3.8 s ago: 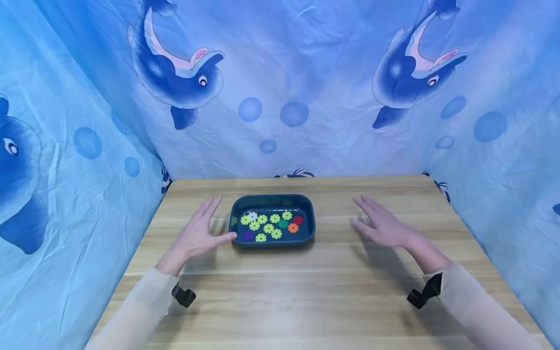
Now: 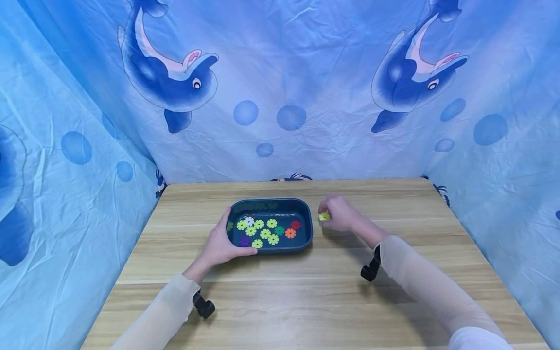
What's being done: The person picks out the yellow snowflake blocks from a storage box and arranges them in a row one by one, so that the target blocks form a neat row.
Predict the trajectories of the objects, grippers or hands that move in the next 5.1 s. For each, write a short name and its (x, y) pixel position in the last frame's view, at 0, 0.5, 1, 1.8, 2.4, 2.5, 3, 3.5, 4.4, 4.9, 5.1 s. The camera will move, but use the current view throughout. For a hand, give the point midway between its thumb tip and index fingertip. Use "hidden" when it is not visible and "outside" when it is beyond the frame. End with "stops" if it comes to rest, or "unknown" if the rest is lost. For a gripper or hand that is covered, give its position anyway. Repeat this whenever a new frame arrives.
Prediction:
yellow snowflake block: (272, 224) (272, 224) (272, 224) (272, 224) (272, 224) (272, 224) (272, 224) (272, 224) (270, 224) (273, 210) (279, 204)
right hand: (318, 220) (318, 226) (318, 228) (317, 219) (296, 199) (290, 199) (268, 208) (261, 219) (259, 228) (264, 215) (270, 209)

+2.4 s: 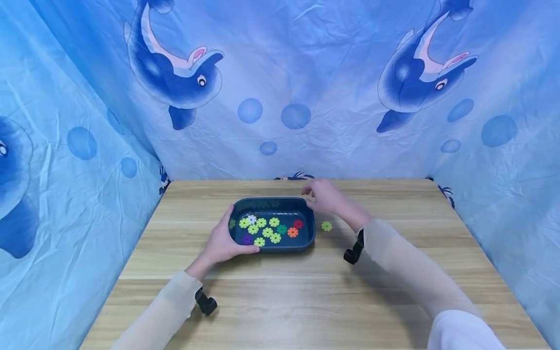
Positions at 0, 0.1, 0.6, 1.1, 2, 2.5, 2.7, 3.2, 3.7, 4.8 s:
yellow snowflake block: (274, 222) (274, 222) (274, 222) (274, 222) (272, 223) (276, 209) (283, 203) (296, 198) (313, 193) (337, 208)
right hand: (299, 198) (293, 198) (271, 207) (264, 218) (262, 227) (267, 214) (273, 208) (287, 200) (303, 198) (329, 211)

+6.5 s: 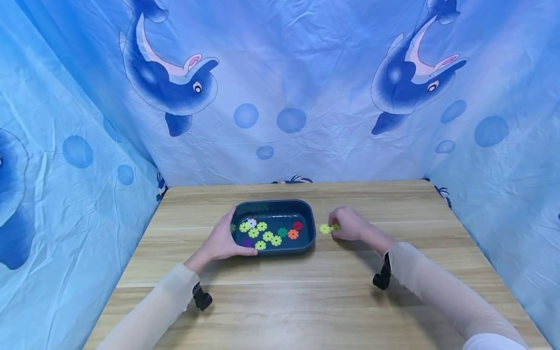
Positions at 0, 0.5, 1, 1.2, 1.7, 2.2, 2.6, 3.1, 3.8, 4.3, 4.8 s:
yellow snowflake block: (268, 235) (268, 235) (268, 235) (265, 236) (265, 236) (280, 217) (302, 206) (337, 210) (345, 225) stops
right hand: (328, 231) (306, 209) (264, 231) (257, 239) (257, 240) (271, 221) (296, 210) (331, 213) (341, 229) stops

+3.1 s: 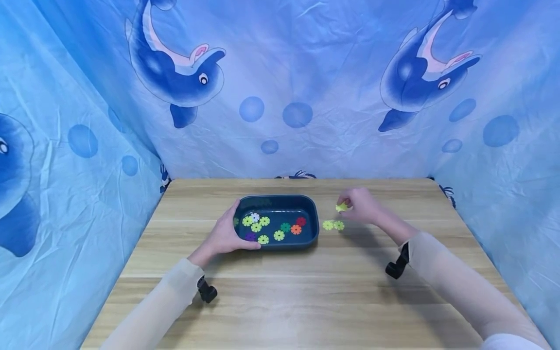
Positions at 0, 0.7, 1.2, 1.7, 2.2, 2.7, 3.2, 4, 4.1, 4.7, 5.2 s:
yellow snowflake block: (342, 207) (350, 223) stops
yellow snowflake block: (279, 235) (279, 235) (279, 235) (279, 235) (279, 235) (279, 235) (279, 235) (278, 224) (283, 217) (332, 201) (359, 212)
right hand: (336, 210) (345, 226) (345, 228) (344, 229) (342, 222) (291, 205) (269, 238) (270, 229) (275, 221) (324, 204) (353, 215)

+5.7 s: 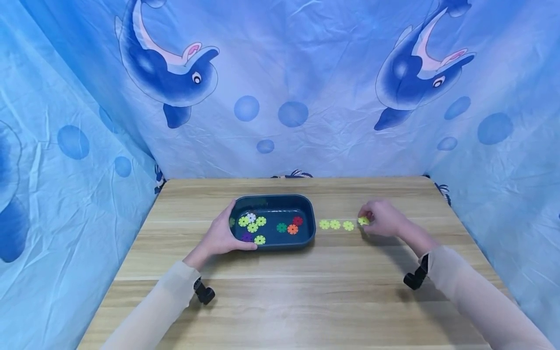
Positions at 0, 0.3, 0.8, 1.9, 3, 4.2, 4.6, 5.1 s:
yellow snowflake block: (261, 222) (261, 222) (261, 222) (261, 222) (261, 222) (260, 221) (261, 221) (273, 206)
right hand: (360, 224) (360, 226) (357, 227) (353, 221) (292, 195) (253, 226) (253, 227) (264, 209)

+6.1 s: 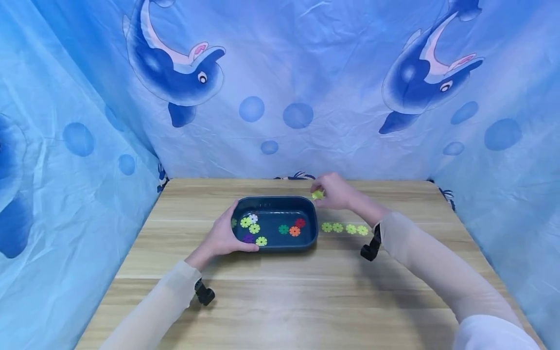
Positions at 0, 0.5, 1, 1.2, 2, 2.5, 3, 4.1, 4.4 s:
yellow snowflake block: (318, 194) (338, 199) (368, 207) (378, 211) (380, 226) (375, 226) stops
right hand: (308, 198) (330, 201) (361, 210) (371, 214) (375, 228) (370, 230) (368, 231) (361, 207) (349, 200)

